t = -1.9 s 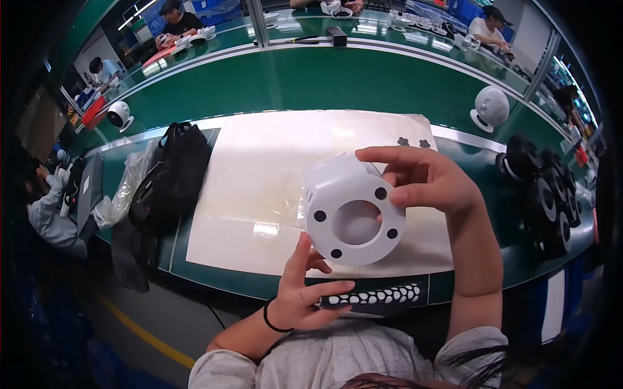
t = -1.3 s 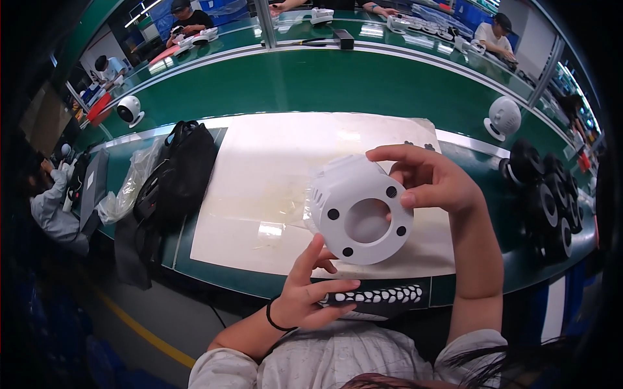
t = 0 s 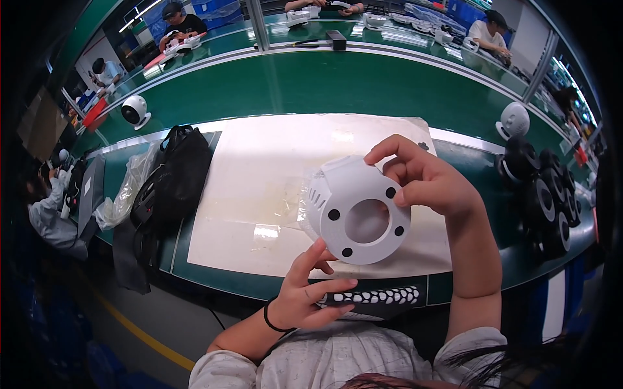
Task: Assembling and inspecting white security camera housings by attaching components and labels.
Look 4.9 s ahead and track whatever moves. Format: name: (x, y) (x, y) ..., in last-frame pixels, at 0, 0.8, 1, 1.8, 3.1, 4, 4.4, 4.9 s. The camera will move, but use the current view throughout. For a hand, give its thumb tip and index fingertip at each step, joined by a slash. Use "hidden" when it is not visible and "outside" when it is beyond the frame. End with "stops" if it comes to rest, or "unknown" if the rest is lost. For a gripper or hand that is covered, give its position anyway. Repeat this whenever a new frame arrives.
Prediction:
white round camera housing with black face: (357, 209) (359, 209) (358, 208) (353, 209) (344, 198) (380, 131) (441, 102) (438, 96)
black adhesive pad sheet with white backing: (372, 299) (373, 299) (373, 300) (372, 301) (368, 295) (360, 295) (358, 302) (359, 309)
right hand: (402, 200)/(366, 161) (402, 203)/(367, 160) (400, 203)/(365, 160) (394, 201)/(366, 156) (376, 183)/(362, 181) (410, 133)/(401, 123) (441, 129)/(440, 123) (426, 123)/(430, 121)

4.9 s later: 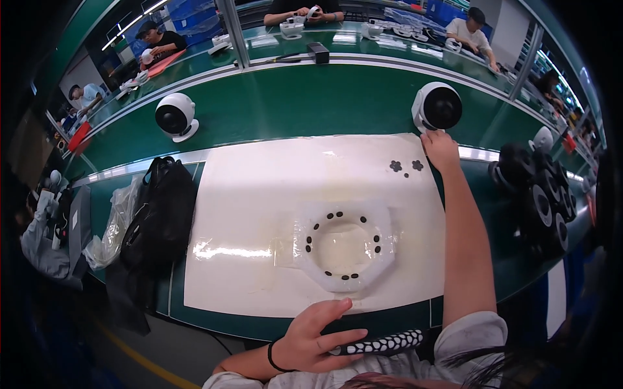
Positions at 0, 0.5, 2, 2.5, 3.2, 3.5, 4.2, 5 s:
white round camera housing with black face: (437, 108) (531, 128) stops
black adhesive pad sheet with white backing: (378, 345) (365, 325) (346, 260) stops
left hand: (356, 350)/(365, 332) (355, 307)/(349, 296) (358, 214)/(349, 209) (356, 215)/(348, 206) (354, 213)/(350, 204) (351, 213)/(348, 204) stops
right hand: (425, 136)/(429, 133) (402, 148)/(395, 134) outside/(138, 366) outside/(147, 371) (164, 378)/(158, 353) (160, 369)/(158, 348) (155, 359)/(160, 343) (161, 372)/(153, 359)

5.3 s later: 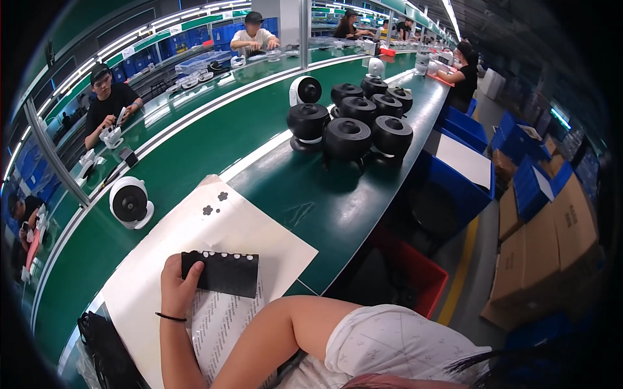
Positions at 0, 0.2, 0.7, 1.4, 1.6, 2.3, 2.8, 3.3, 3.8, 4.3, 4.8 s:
white round camera housing with black face: (130, 202) (130, 202) (130, 202) (152, 176) (143, 202) (124, 284) (123, 286) (122, 287) (141, 215) (190, 157) (196, 151)
black adhesive pad sheet with white backing: (222, 296) (219, 301) (203, 317) (208, 311) (206, 313) (208, 318) (208, 317) (207, 317) (206, 317) (209, 314) (214, 315)
left hand: (200, 265)/(193, 261) (196, 268)/(189, 264) (163, 290)/(168, 286) (178, 293)/(181, 293) (176, 294)/(181, 293) (182, 301)/(184, 299) (185, 300)/(185, 297) unknown
right hand: outside outside (188, 302)/(173, 293) (162, 207)/(164, 196) (152, 202)/(154, 199) (131, 241)/(129, 266) (129, 240)/(128, 267) (130, 246)/(128, 267) (149, 202)/(147, 202) (190, 187)/(194, 175) (196, 186)/(193, 174)

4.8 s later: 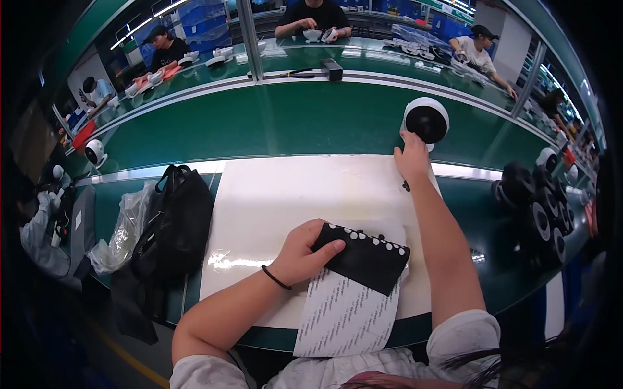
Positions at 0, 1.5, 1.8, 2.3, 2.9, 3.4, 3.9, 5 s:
white round camera housing with black face: (425, 123) (453, 127) (459, 128) (467, 129) (476, 133) (482, 134) (491, 133) (576, 201)
black adhesive pad sheet with white backing: (354, 284) (353, 285) (354, 288) (354, 285) (352, 284) (349, 286) (344, 282) (340, 285)
left hand: (340, 245)/(338, 242) (333, 255)/(332, 248) (331, 257)/(331, 248) (329, 261)/(330, 251) (325, 263)/(327, 255) (321, 267)/(320, 258) (323, 257)/(316, 246) (321, 239)/(320, 230)
right hand: (399, 149)/(402, 137) (452, 133)/(467, 128) (458, 134)/(471, 129) (471, 136)/(481, 129) (482, 139)/(492, 137) (488, 137)/(498, 140) (472, 146)/(490, 138) (443, 189)/(441, 188)

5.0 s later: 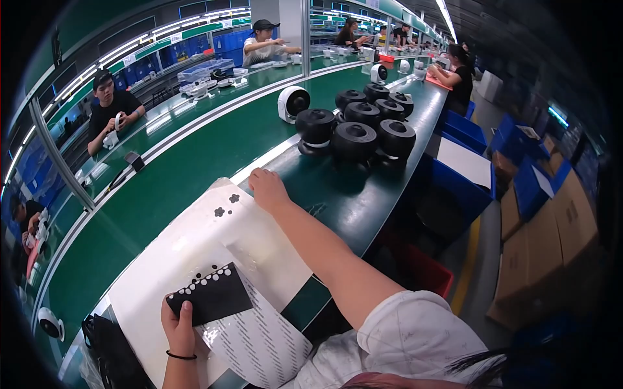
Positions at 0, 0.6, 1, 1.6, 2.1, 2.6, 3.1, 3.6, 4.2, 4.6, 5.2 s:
right hand: (257, 187)/(255, 188) (255, 187)/(253, 187) (256, 189)/(253, 190) (256, 189)/(253, 190) (255, 188)/(252, 189) (251, 185)/(251, 186) (251, 185)/(251, 187) (252, 183)/(252, 184) (275, 168)/(275, 166) (312, 179)/(310, 180) (312, 177)/(310, 182)

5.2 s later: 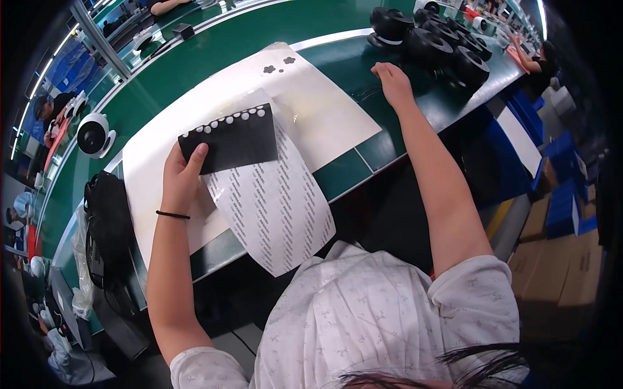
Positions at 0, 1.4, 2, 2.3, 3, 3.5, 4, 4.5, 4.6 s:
black adhesive pad sheet with white backing: (249, 178) (228, 168) (236, 168) (237, 165) (238, 168) (241, 169) (243, 171) stops
left hand: (202, 145)/(203, 137) (176, 133)/(183, 129) (193, 150)/(193, 144) (201, 151)/(182, 133) (204, 155)/(200, 160) (212, 159)/(209, 144) (215, 163)/(211, 154) (221, 159)/(218, 151) (221, 160)/(215, 152)
right hand: (378, 65)/(374, 71) (233, 63)/(221, 80) (239, 130)/(232, 114) (240, 130)/(229, 105) (239, 123)/(237, 115) (239, 125)/(237, 121) (239, 128)/(236, 122) (227, 80)/(220, 93) (212, 95)/(212, 97)

